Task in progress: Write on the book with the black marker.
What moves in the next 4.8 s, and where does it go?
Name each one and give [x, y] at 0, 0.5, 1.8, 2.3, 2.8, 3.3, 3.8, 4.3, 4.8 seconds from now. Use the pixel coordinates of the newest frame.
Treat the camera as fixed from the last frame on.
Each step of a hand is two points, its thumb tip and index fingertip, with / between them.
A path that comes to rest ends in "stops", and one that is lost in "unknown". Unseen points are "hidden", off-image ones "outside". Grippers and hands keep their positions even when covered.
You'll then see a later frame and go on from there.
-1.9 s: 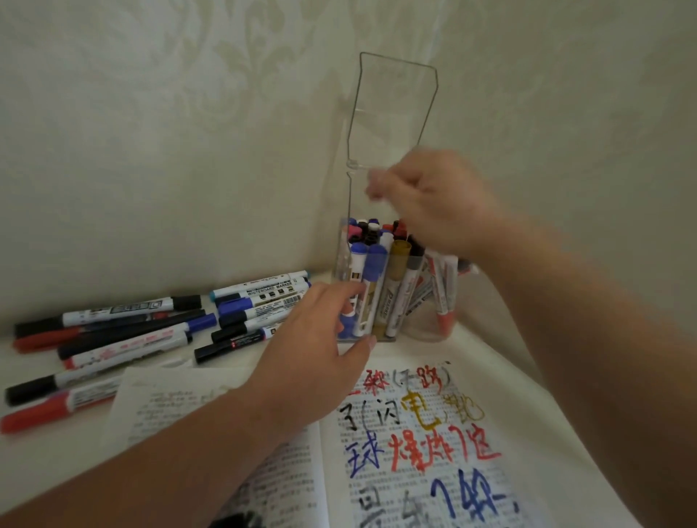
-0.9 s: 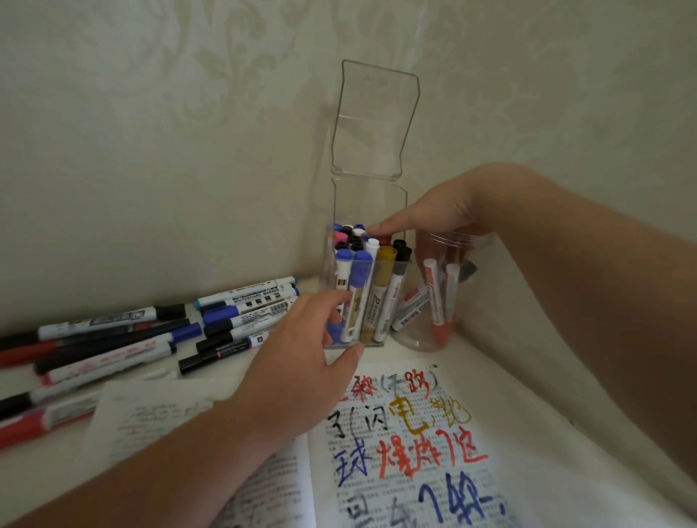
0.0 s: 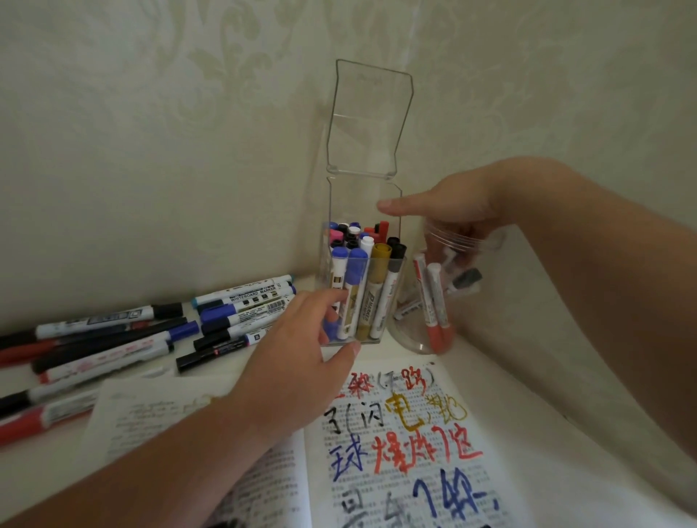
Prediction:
white marker with black end and pale cap: [449, 272] [453, 290] [422, 344] [511, 333] outside outside outside outside outside
left hand: [360, 337]/[353, 284] [385, 335]/[379, 300] [392, 365]/[400, 364] [378, 380]/[388, 374] [377, 420]/[384, 394] [383, 430]/[392, 408] [378, 420]/[391, 408] [393, 422]/[383, 397] [394, 439]/[383, 409]
right hand: [373, 213]/[431, 253] [452, 271]/[487, 256] [393, 347]/[393, 346] [468, 310]/[496, 327] outside outside outside outside outside

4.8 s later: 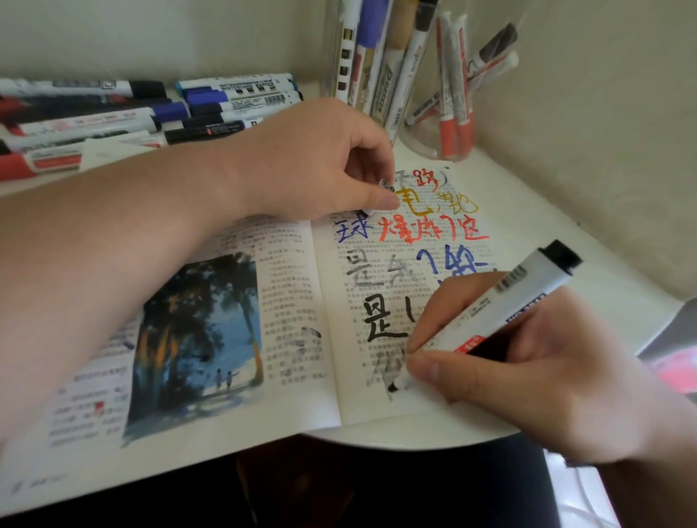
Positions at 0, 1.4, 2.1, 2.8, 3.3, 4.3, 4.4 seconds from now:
white marker with black end and pale cap: [488, 316] [408, 112] [394, 99] outside outside outside outside
white marker with black cap: [461, 76] [461, 76] [461, 76] [461, 76] [461, 76] [482, 51] [480, 28]
black marker cap: [498, 42] [498, 42] [498, 42] [498, 42] [502, 37] [511, 26] [502, 33]
left hand: [404, 204]/[395, 184] [389, 181]/[371, 172] [390, 161]/[370, 168] [370, 127]/[377, 100] [369, 116]/[368, 53] stops
right hand: [417, 354]/[427, 354] [367, 143]/[379, 125] [361, 110]/[382, 65] outside outside outside/[459, 24] outside/[477, 1]

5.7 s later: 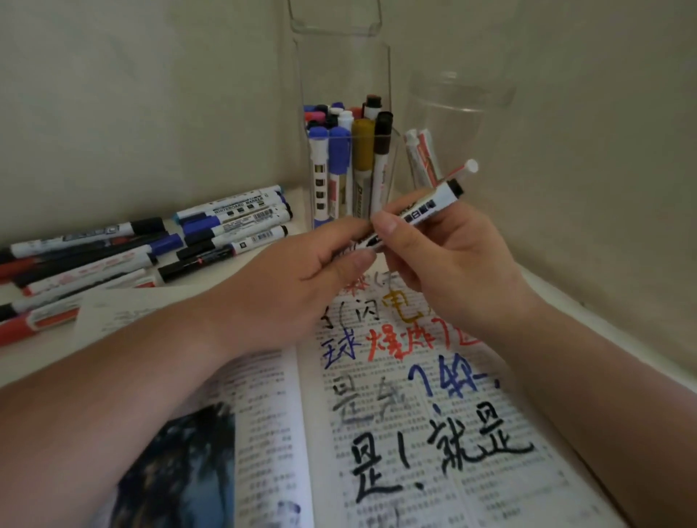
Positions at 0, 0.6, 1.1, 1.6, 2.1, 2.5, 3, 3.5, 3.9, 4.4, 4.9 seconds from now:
white marker with black cap: [405, 218] [464, 222] [549, 398] [544, 400] [556, 396] [550, 407] [559, 435] [600, 402] [598, 407] [605, 431] [619, 442]
black marker cap: [348, 250] [343, 277] [382, 333] [379, 327] [389, 344] [384, 350] [383, 350] [387, 347] stops
left hand: [378, 247]/[406, 220] [354, 290]/[384, 257] [410, 373]/[410, 322] [374, 341]/[409, 315] [400, 370]/[414, 323] [406, 373]/[411, 330] [385, 367]/[417, 340] [405, 362]/[412, 336] [401, 362]/[419, 323] [401, 366]/[409, 336] [402, 369]/[410, 331]
right hand: [378, 218]/[375, 231] [424, 193]/[440, 221] [488, 482]/[487, 447] [464, 466]/[474, 468] [466, 458]/[486, 463] [469, 470]/[497, 478] [479, 512]/[487, 498] [506, 455]/[517, 453] [504, 454]/[522, 459] [511, 487]/[524, 480] [518, 497]/[532, 490]

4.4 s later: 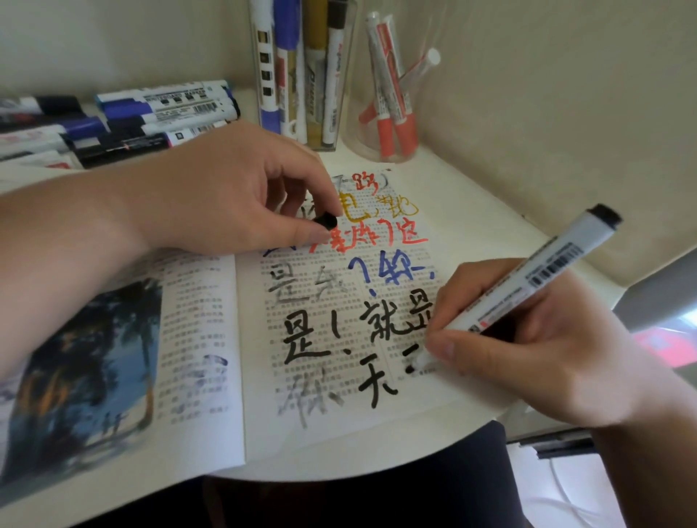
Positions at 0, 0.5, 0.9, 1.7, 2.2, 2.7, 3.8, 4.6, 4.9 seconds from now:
white marker with black cap: [516, 285] [526, 291] [551, 176] [358, 113] [341, 137] [329, 124] outside outside outside
black marker cap: [326, 221] [326, 222] [328, 210] [310, 187] hidden hidden outside outside outside
left hand: [339, 243]/[351, 218] [341, 248]/[352, 215] [336, 227]/[354, 173] [319, 195]/[331, 94] [325, 189]/[312, 183] [324, 171]/[308, 172] [314, 148]/[307, 138] [304, 125]/outside [308, 134]/[284, 2]
right hand: [429, 334]/[442, 334] [432, 339]/[447, 339] [464, 220]/[449, 225] [292, 122]/[315, 142] [289, 160]/[282, 148] [307, 95]/[327, 29] outside outside outside

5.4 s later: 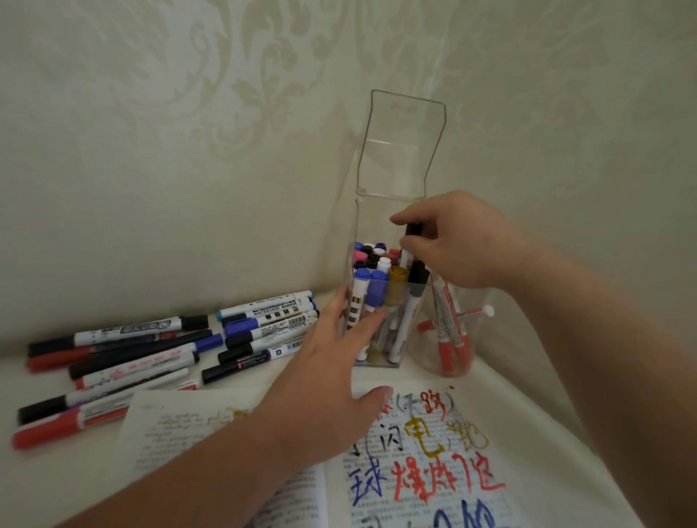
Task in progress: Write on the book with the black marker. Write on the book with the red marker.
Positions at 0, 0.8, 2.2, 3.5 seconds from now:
white marker with black cap: [406, 261] [400, 305] [400, 305] hidden
red whiteboard marker: [444, 327] [444, 327] [560, 329] [529, 440]
open book: [325, 474] [325, 474] [325, 474] [351, 514]
black marker cap: [414, 230] [413, 274] [413, 274] hidden
left hand: [399, 386]/[393, 299] [397, 387]/[393, 301] [387, 396]/[390, 367] [474, 396]/[440, 419]
right hand: [406, 228]/[390, 207] [451, 215]/[431, 201] [501, 297]/[532, 270] [473, 416]/[425, 399]

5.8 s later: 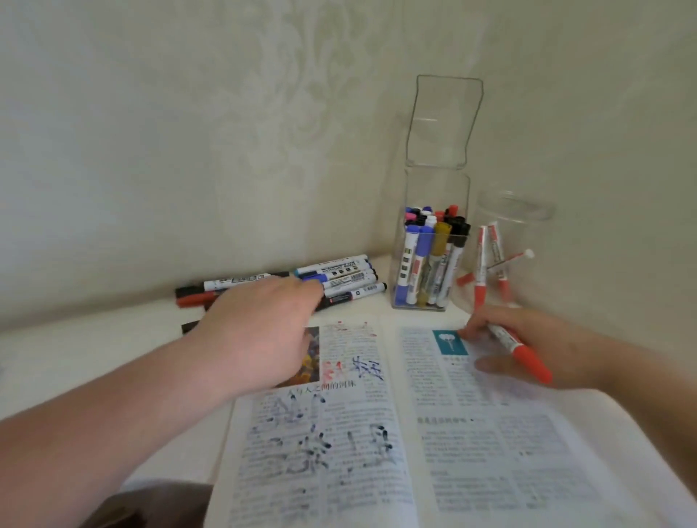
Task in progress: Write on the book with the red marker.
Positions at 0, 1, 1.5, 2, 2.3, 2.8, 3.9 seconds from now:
red whiteboard marker: [516, 349] [427, 316] [433, 289] [451, 286] [455, 289] [441, 300] [448, 300]
open book: [401, 430] [394, 380] stops
left hand: [317, 322]/[307, 312] [422, 322]/[425, 317] [418, 305]/[424, 309] [424, 357]/[410, 308] [420, 358]/[400, 304] stops
right hand: [466, 360]/[464, 343] [444, 323]/[432, 306] [420, 292]/[409, 290] [431, 281]/[429, 289] [418, 310]/[426, 307] [413, 314]/[418, 317] [419, 314]/[425, 318]

